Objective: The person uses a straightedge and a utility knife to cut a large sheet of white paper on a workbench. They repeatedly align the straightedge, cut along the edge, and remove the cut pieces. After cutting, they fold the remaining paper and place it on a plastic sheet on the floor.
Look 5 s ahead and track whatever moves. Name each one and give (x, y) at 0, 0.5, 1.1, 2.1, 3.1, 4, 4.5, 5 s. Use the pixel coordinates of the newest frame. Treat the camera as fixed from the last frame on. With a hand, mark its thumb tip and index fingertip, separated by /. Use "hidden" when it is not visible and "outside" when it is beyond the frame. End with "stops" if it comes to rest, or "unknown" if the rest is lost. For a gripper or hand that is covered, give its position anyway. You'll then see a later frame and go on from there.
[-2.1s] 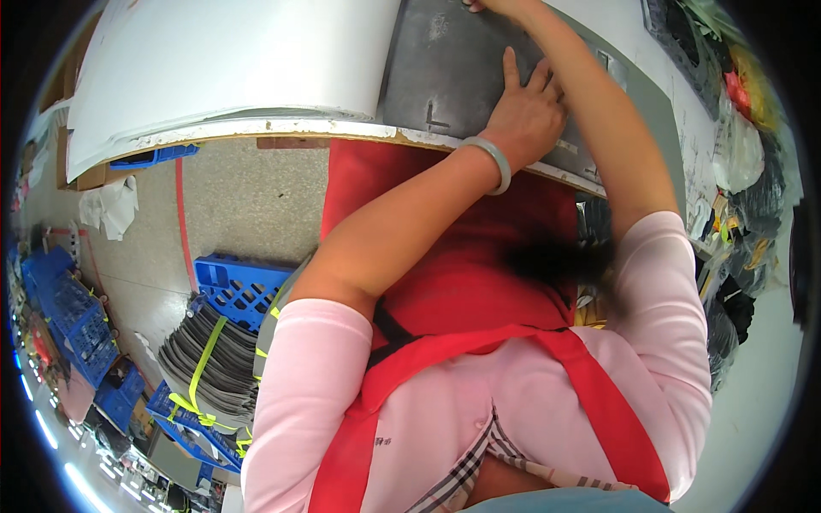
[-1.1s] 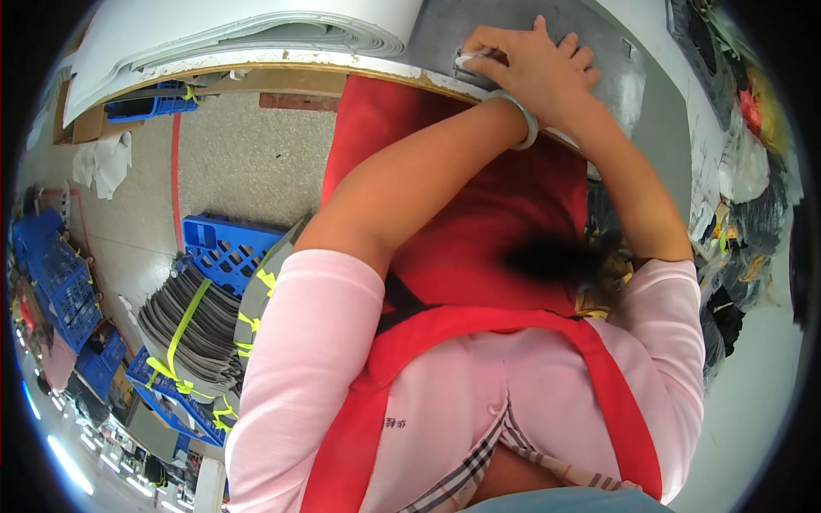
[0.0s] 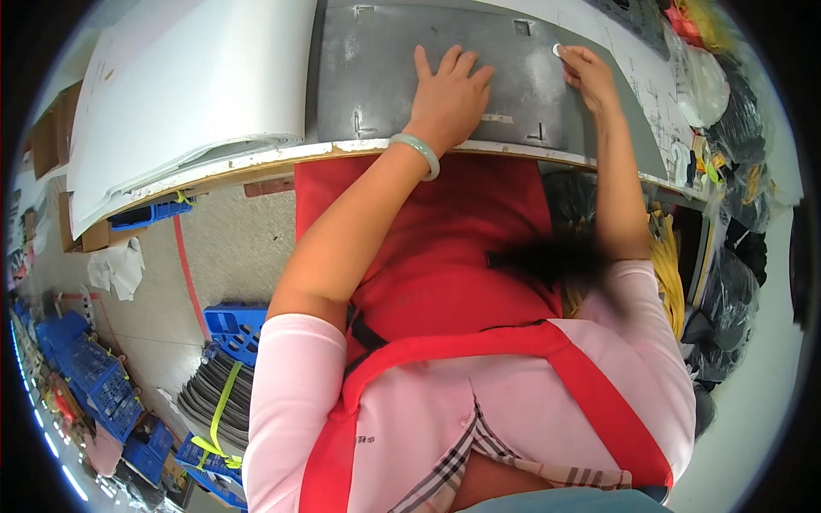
gray slotted template: (443, 71) (463, 32) (446, 57) (442, 59) (495, 51) (437, 72) (435, 81) (433, 83)
small white chalk: (558, 50) hidden hidden hidden (607, 93) (541, 53) hidden hidden
gray sheet with white backing: (577, 109) (577, 109) (577, 109) (482, 119) (227, 52) (202, 77) stops
left hand: (483, 88)/(486, 69) (476, 143)/(484, 125) (452, 138)/(458, 121) (459, 131)/(474, 117) (93, 61)/(95, 66) (378, 126)/(375, 109) (375, 136)/(372, 119) (375, 137)/(371, 126)
right hand: (556, 47)/(553, 53) (577, 43)/(556, 31) (568, 53)/(552, 41) (569, 52)/(551, 41) (608, 94)/(580, 82) (545, 54)/(543, 58) (547, 59)/(550, 66) (547, 61)/(549, 69)

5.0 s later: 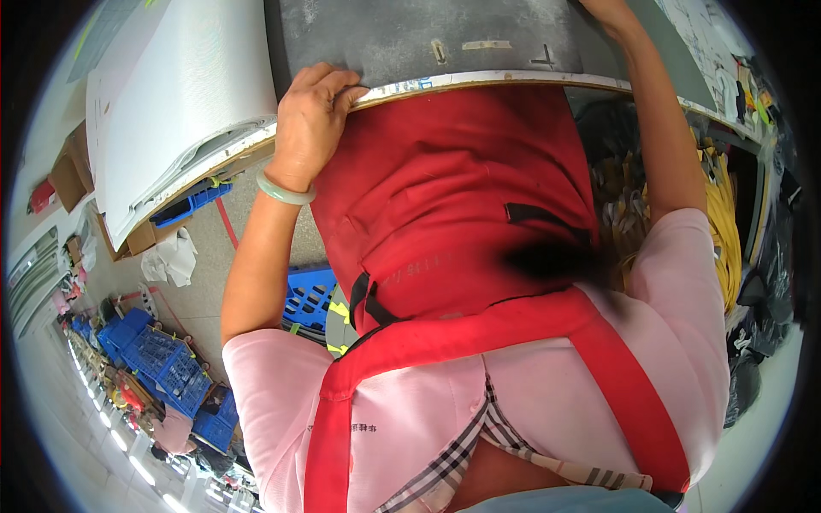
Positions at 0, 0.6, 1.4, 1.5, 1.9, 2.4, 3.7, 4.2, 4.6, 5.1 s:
small white chalk: hidden hidden hidden hidden outside (545, 48) outside outside hidden hidden
left hand: (359, 90)/(354, 80) (357, 91)/(353, 79) (359, 90)/(352, 79) (359, 88)/(351, 78) (459, 18)/(449, 17) (451, 13)/outside (452, 18)/outside (451, 19)/outside (454, 18)/outside (462, 21)/outside
right hand: outside outside outside outside outside (550, 43)/(549, 41) outside outside outside outside

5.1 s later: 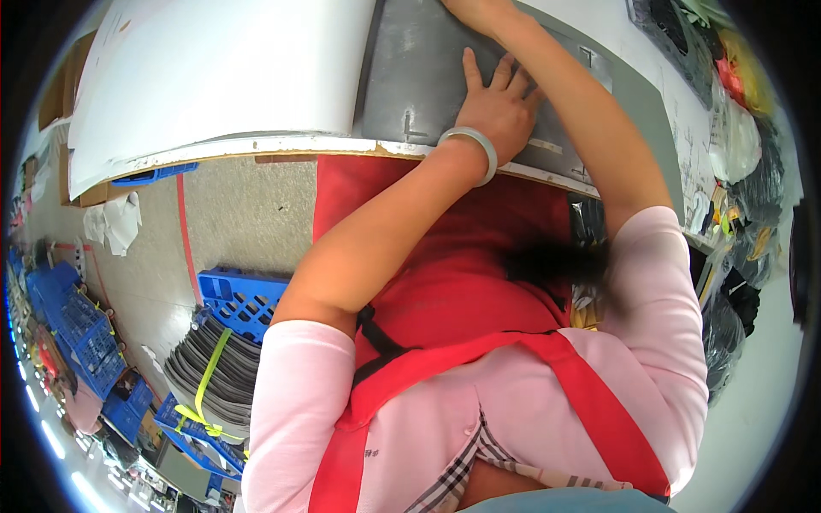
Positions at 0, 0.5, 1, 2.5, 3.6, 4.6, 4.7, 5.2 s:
gray slotted template: (488, 77) (488, 77) (488, 77) (488, 77) (506, 64) (502, 68) stops
small white chalk: hidden hidden (418, 105) (605, 87) hidden hidden hidden hidden
left hand: (527, 108)/(540, 83) (530, 109)/(541, 82) (535, 113)/(542, 83) (532, 104)/(535, 77) (485, 147)/(486, 131) (479, 148)/(481, 136) stops
right hand: outside outside (417, 93)/(427, 95) (607, 84)/(608, 83) (617, 74)/(611, 70) stops

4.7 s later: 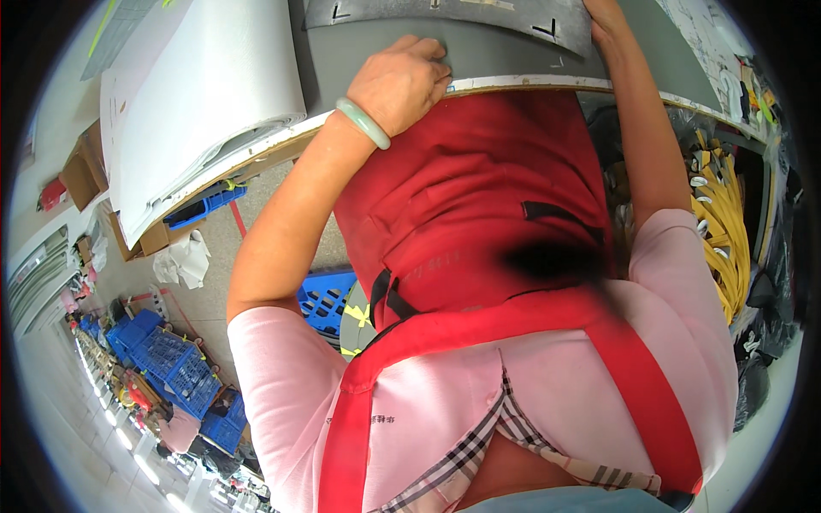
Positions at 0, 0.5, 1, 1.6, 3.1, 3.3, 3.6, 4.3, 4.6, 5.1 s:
gray slotted template: (449, 5) (448, 6) (446, 9) outside (463, 16) (464, 17) (456, 23) (451, 28) (447, 23) (446, 23)
left hand: (440, 82)/(441, 70) (440, 82)/(442, 71) (439, 81)/(441, 71) (520, 67)/(543, 52) (150, 145)/(135, 147) (300, 85)/(298, 71) (391, 91)/(383, 77) (388, 90)/(378, 82) stops

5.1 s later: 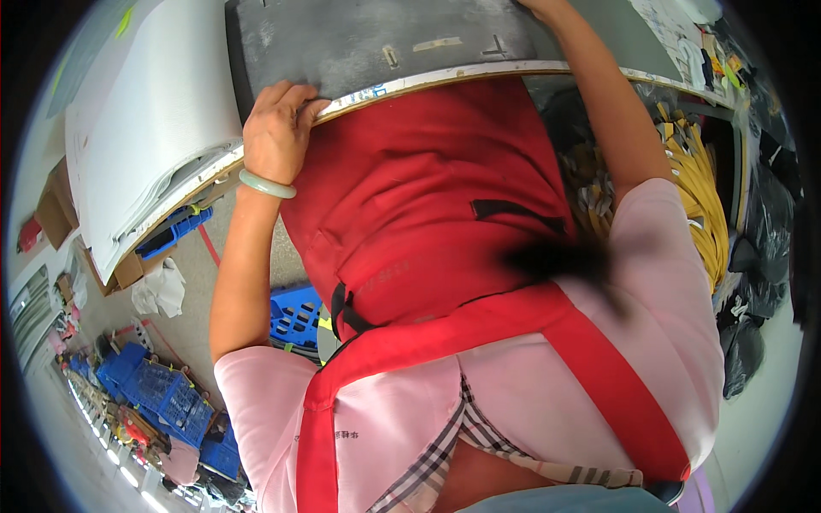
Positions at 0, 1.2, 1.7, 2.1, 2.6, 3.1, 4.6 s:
small white chalk: hidden (490, 52) (510, 47) outside outside hidden (309, 81)
left hand: (323, 102)/(312, 93) (404, 11)/outside (404, 11)/outside (405, 16)/outside (406, 16)/outside (406, 17)/outside (438, 19)/outside
right hand: outside (498, 49)/(497, 43) (506, 45)/(510, 37) outside outside outside (309, 80)/(320, 74)

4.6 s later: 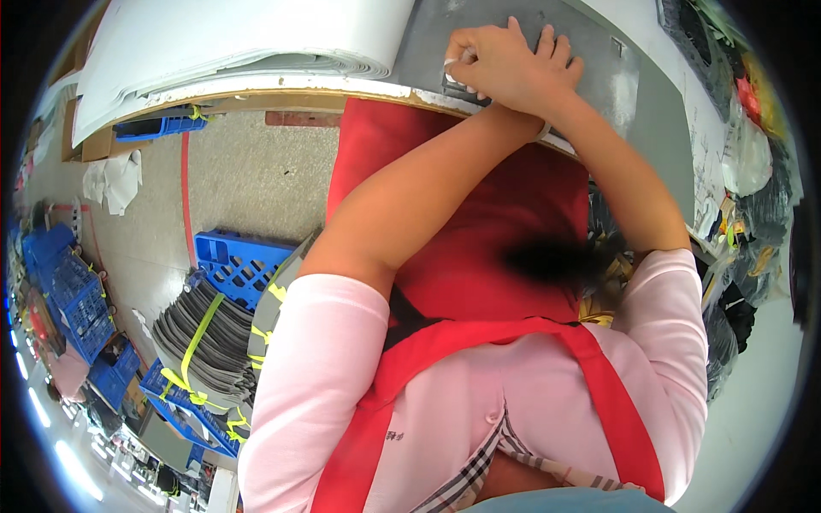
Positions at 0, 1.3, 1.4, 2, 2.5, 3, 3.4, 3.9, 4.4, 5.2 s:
gray slotted template: (536, 23) (536, 23) (536, 23) (543, 33) (536, 37) (539, 37) (622, 23) (584, 35) (533, 49) (526, 64)
small white chalk: (450, 65) (609, 49) (624, 77) hidden hidden hidden hidden (688, 112) (631, 75) hidden
gray sheet with white backing: (657, 118) (657, 118) (657, 118) (657, 118) (657, 118) (586, 124) (498, 69) outside outside outside
left hand: (569, 90)/(577, 56) (568, 78)/(571, 56) (565, 76)/(567, 54) (549, 133)/(560, 116) (522, 120)/(535, 105) (520, 112)/(537, 100) (636, 131)/(650, 122) unknown
right hand: (454, 66)/(463, 67) (609, 52)/(610, 46) (623, 72)/(623, 75) (641, 67)/(632, 60) (638, 67)/(632, 59) (639, 70)/(634, 65) (712, 97)/(698, 78) (691, 114)/(674, 92) (636, 76)/(630, 77) (625, 69)/(624, 74)

